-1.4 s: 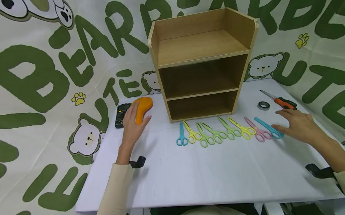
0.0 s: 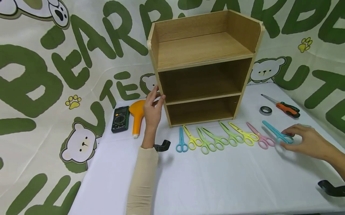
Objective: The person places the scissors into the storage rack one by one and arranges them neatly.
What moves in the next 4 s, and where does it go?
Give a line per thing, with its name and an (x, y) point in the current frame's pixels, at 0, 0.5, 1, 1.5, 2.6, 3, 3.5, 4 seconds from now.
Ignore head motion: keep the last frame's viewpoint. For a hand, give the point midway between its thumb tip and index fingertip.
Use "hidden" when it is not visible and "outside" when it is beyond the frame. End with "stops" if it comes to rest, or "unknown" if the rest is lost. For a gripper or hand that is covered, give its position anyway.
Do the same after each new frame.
blue scissors: (278, 133) (277, 112) (241, 71) (188, 54) (166, 60) stops
right hand: (282, 141) (283, 122) (244, 80) (187, 61) (200, 83) (243, 120) (264, 142) (267, 143)

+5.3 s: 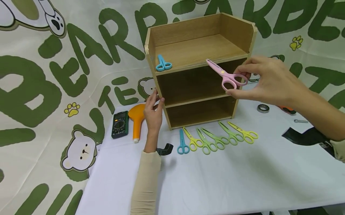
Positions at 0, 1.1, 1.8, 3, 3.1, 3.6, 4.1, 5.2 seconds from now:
pink scissors: (226, 75) (179, 57) stops
yellow scissors: (244, 133) (244, 133) (244, 133) (244, 133) (244, 132) (247, 131) (248, 118) (217, 58)
right hand: (232, 86) (178, 63) (201, 72) (248, 138) (247, 138) (250, 138) (253, 128) (220, 63)

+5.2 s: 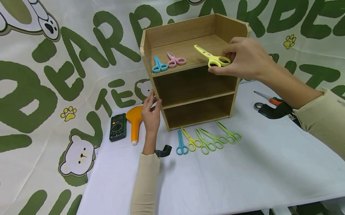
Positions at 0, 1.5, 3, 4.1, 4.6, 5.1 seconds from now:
yellow scissors: (212, 58) (192, 56) stops
light green scissors: (230, 134) (230, 134) (231, 133) (241, 101) (229, 61) (214, 48)
right hand: (215, 63) (216, 79) (232, 140) (247, 112) (233, 68) (214, 50)

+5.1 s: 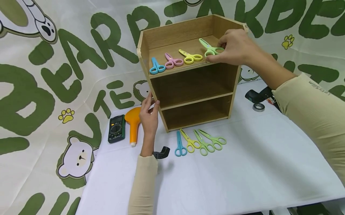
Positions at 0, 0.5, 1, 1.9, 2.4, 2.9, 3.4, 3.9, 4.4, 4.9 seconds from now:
light green scissors: (213, 139) (213, 139) (213, 139) (213, 139) (217, 138) (208, 122) (186, 104) (173, 97) (170, 96) (168, 96)
right hand: (212, 50) (212, 51) (224, 104) (215, 146) (219, 146) (211, 131) (186, 111) (171, 104) (171, 102) (196, 125)

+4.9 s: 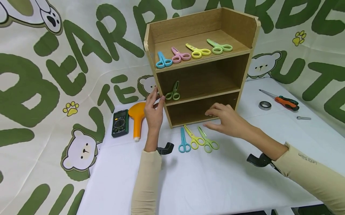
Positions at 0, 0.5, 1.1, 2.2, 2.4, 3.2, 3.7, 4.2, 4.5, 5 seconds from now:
light green scissors: (208, 140) (208, 140) (209, 140) (197, 99) (192, 91) (188, 90) stops
yellow scissors: (194, 138) (194, 138) (194, 138) (194, 138) (194, 138) (194, 138) (194, 138) (194, 138) (197, 137) (211, 128)
right hand: (202, 122) (208, 145) (208, 149) (195, 107) (190, 98) (192, 99) (195, 138) (193, 146) (196, 145) (211, 138)

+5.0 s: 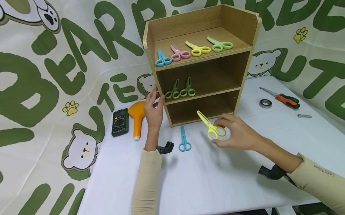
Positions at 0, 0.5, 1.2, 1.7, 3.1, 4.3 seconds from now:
yellow scissors: (211, 127) (212, 94) (204, 87) stops
blue scissors: (184, 140) (184, 140) (184, 140) (184, 140) (187, 141) (218, 82)
right hand: (211, 136) (211, 101) (203, 90) (196, 132) (186, 149) (218, 88)

